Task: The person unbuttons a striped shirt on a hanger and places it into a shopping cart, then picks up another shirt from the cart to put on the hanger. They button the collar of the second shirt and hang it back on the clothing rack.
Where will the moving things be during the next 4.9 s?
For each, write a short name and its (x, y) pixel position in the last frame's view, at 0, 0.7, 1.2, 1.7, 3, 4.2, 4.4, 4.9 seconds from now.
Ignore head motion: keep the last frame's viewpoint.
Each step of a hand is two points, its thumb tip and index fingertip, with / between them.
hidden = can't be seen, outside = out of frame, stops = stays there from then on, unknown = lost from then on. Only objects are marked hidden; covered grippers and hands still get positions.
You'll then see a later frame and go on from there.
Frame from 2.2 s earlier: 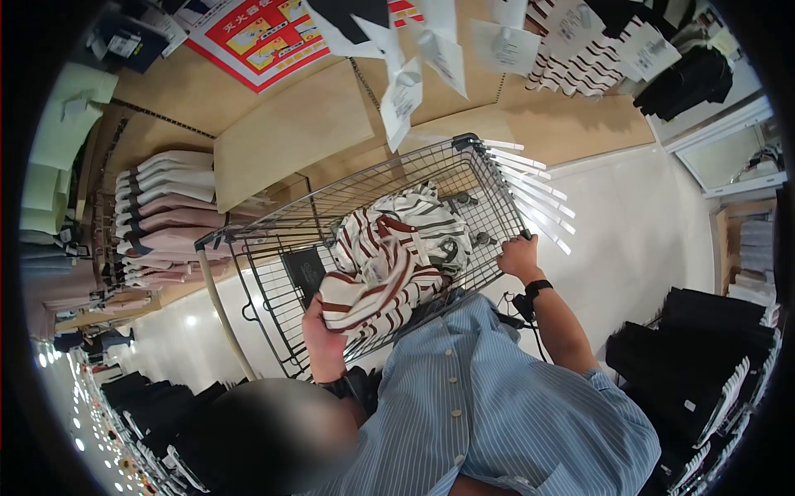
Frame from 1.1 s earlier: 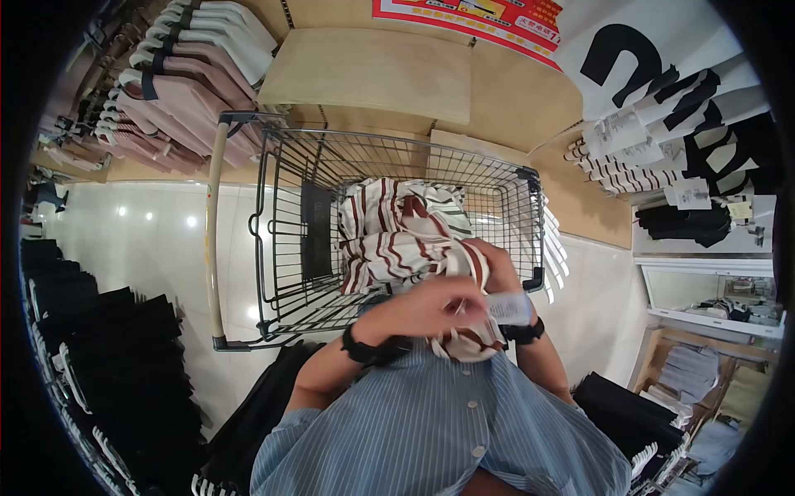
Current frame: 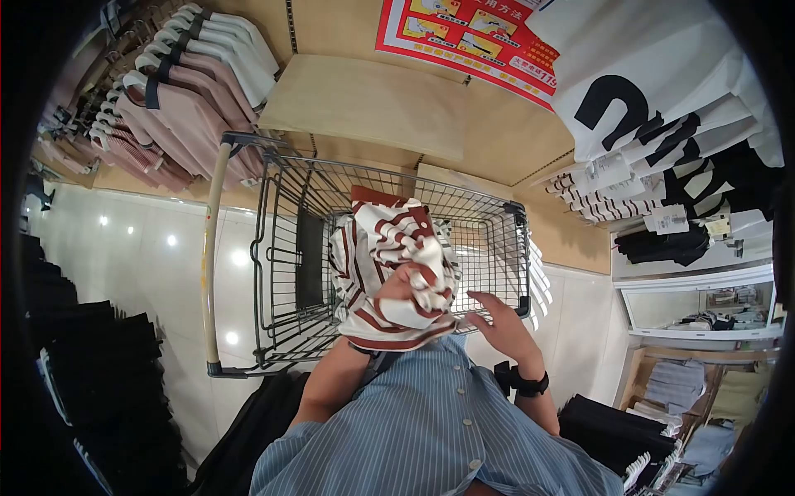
white polo shirt with red stripes and collar: (397, 275) (419, 303) (417, 300) (432, 305) (398, 294) (407, 293) (413, 291) (395, 294)
white clothes hanger: hidden hidden hidden hidden hidden (562, 354) (584, 338) (498, 304)
left hand: (438, 295)/(447, 281) (387, 269)/(406, 270) (444, 327)/(456, 304) (390, 298)/(399, 284) (355, 296)/(356, 286) (365, 282)/(368, 276) (373, 280)/(375, 275) (355, 279)/(358, 274)
right hand: (472, 314)/(471, 296) (456, 310)/(458, 296) (450, 318)/(455, 286) (499, 295)/(496, 272) (524, 276)/(531, 260) (597, 340)/(599, 337) (615, 342)/(617, 337) (525, 311)/(524, 309)

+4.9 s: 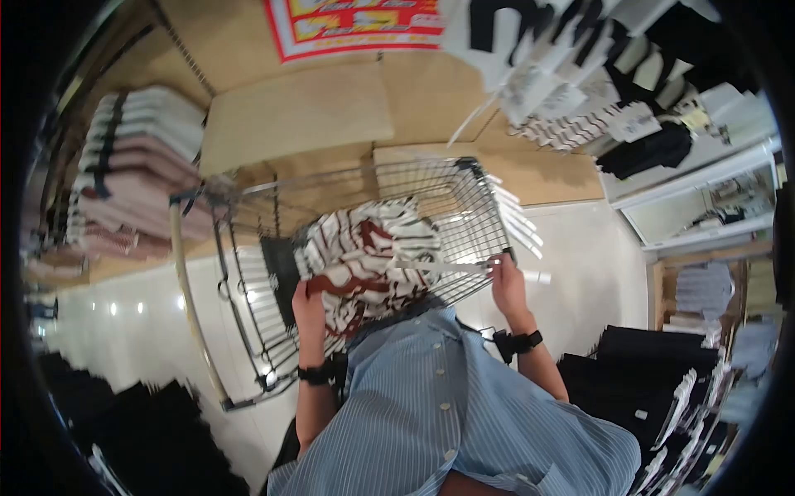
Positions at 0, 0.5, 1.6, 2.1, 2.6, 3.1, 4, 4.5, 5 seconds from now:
white polo shirt with red stripes and collar: (358, 288) (351, 289) (350, 294) (347, 293) (312, 293) (324, 287) (346, 311) (369, 279) (362, 285)
white clothes hanger: (466, 267) (467, 286) (457, 283) (467, 275) (445, 275) (448, 278) (374, 278) (343, 261) (356, 247)
left hand: (315, 285)/(318, 280) (298, 286)/(300, 279) (300, 299)/(300, 294) (295, 299)/(289, 294) (374, 265)/(369, 249) (406, 308)/(380, 279) (335, 323)/(308, 295) (303, 298)/(286, 295) (329, 287)/(304, 279)
right hand: (497, 266)/(496, 264) (498, 279)/(487, 266) (439, 304)/(454, 291) (446, 286)/(452, 274) (443, 289)/(441, 260) (431, 294)/(436, 259) (391, 273)/(387, 260) (466, 229)/(480, 229) (413, 325)/(406, 312)

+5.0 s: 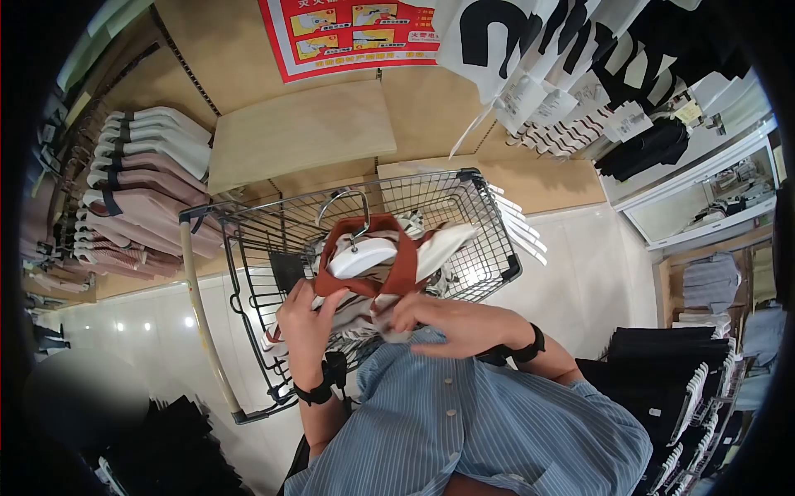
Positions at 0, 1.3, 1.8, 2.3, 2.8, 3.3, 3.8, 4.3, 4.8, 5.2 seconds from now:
white polo shirt with red stripes and collar: (373, 291) (380, 265) (386, 270) (379, 284) (376, 281) (377, 281) (378, 282) (377, 280) (377, 279) (381, 287)
white clothes hanger: (365, 255) (396, 188) (391, 209) (379, 228) stops
left hand: (341, 295)/(317, 289) (360, 293)/(357, 289) (369, 291)/(365, 285) (362, 314)/(360, 308) (368, 309)/(364, 300) (370, 306)/(368, 298) (373, 306)/(371, 298) (375, 307)/(372, 298) (374, 311)/(371, 299) (363, 312)/(360, 305)
right hand: (423, 327)/(415, 315) (443, 240)/(438, 224) (426, 236)/(427, 226) (418, 252)/(418, 234) (384, 306)/(379, 295) (386, 298)/(381, 292) (384, 297)/(382, 288) (383, 299)/(383, 291) (384, 302)/(384, 289) (397, 287)/(395, 283)

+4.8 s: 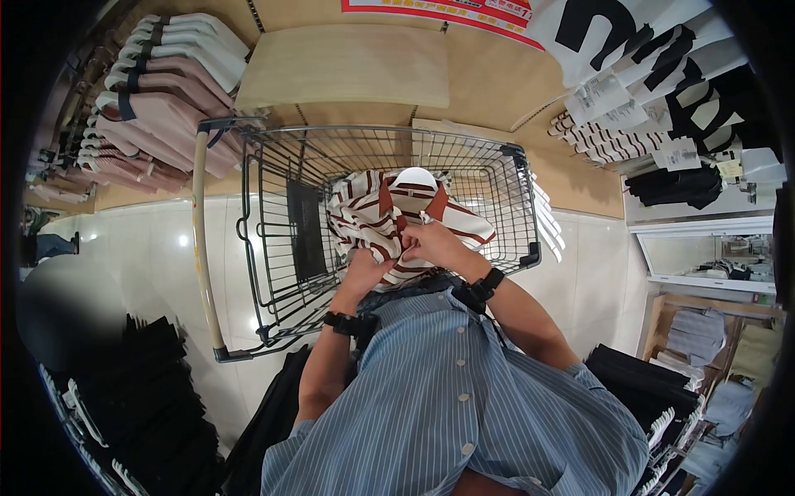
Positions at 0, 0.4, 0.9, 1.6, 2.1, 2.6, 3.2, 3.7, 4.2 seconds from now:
left hand: (391, 266)/(390, 252) (378, 264)/(375, 256) (404, 225)/(378, 229) (408, 241)/(406, 234) (402, 241)/(406, 236) (400, 242)/(400, 238) (409, 204)/(415, 191) (425, 205)/(423, 199) (416, 206)/(418, 199)
right hand: (406, 259)/(409, 245) (421, 246)/(420, 242) (423, 258)/(411, 253) (421, 238)/(420, 230) (419, 239)/(424, 229) (428, 232)/(428, 223) (438, 234)/(426, 227) (437, 215)/(434, 208) (431, 209)/(432, 202)

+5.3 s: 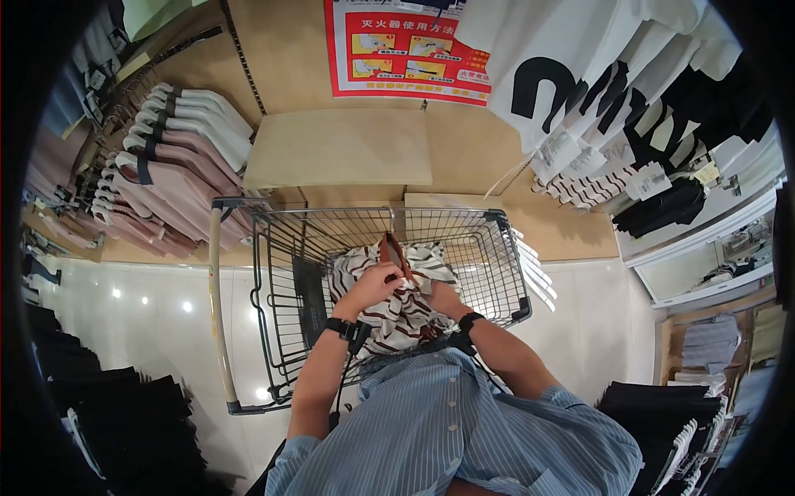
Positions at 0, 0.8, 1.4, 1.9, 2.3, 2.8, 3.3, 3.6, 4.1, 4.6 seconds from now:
white polo shirt with red stripes and collar: (397, 310) (421, 300) (651, 267) (694, 377) (672, 366) (661, 303) (641, 251) (637, 243) (637, 205) (612, 166)
white clothes hanger: hidden (474, 252) (689, 383) (736, 418) (701, 369) (697, 274) (679, 232) (673, 224) (678, 174) (658, 135)
left hand: (401, 281)/(399, 277) (348, 270)/(310, 235) (577, 365)/(582, 342) (642, 385)/(638, 377) (666, 328)/(684, 289) (671, 268)/(673, 261) (663, 228)/(665, 225) (661, 221)/(663, 217) (631, 236)/(624, 235) (616, 241)/(609, 242)
right hand: (422, 298)/(431, 287) (544, 312)/(550, 284) (698, 382)/(707, 373) (689, 432)/(691, 429) (689, 404)/(693, 403) (700, 315)/(704, 313) (697, 250)/(699, 244) (690, 232)/(691, 223) (683, 194)/(685, 184) (669, 158)/(669, 149)

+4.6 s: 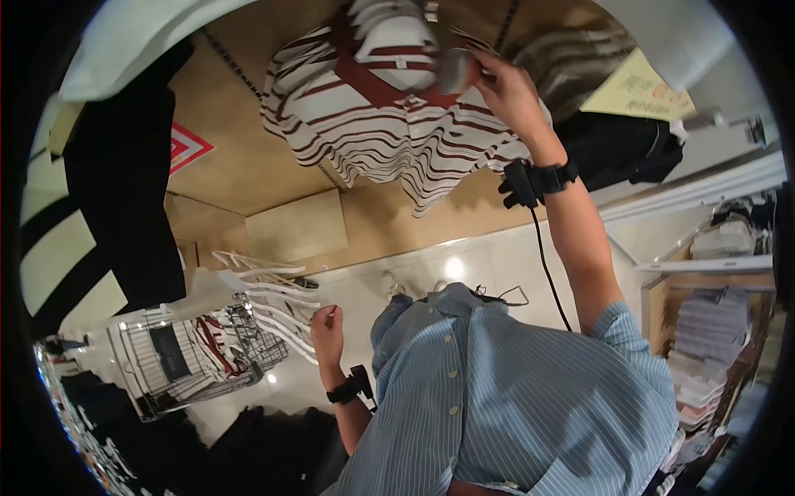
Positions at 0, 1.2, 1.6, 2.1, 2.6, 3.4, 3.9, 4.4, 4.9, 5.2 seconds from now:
left hand: (336, 308)/(332, 307) (355, 358)/(350, 357) (361, 412)/(358, 412) (326, 459)/(325, 457) (288, 475)/(286, 473) (199, 422)/(201, 420) (184, 388)/(185, 384) (208, 364)/(209, 355) (213, 359)/(219, 352) (221, 354)/(223, 351)
right hand: (477, 77)/(472, 51) (464, 245)/(466, 233) (429, 305)/(427, 294) (331, 384)/(331, 373) (256, 382)/(260, 372) (254, 354)/(259, 346) (253, 352)/(258, 348) (250, 357)/(254, 351) stops

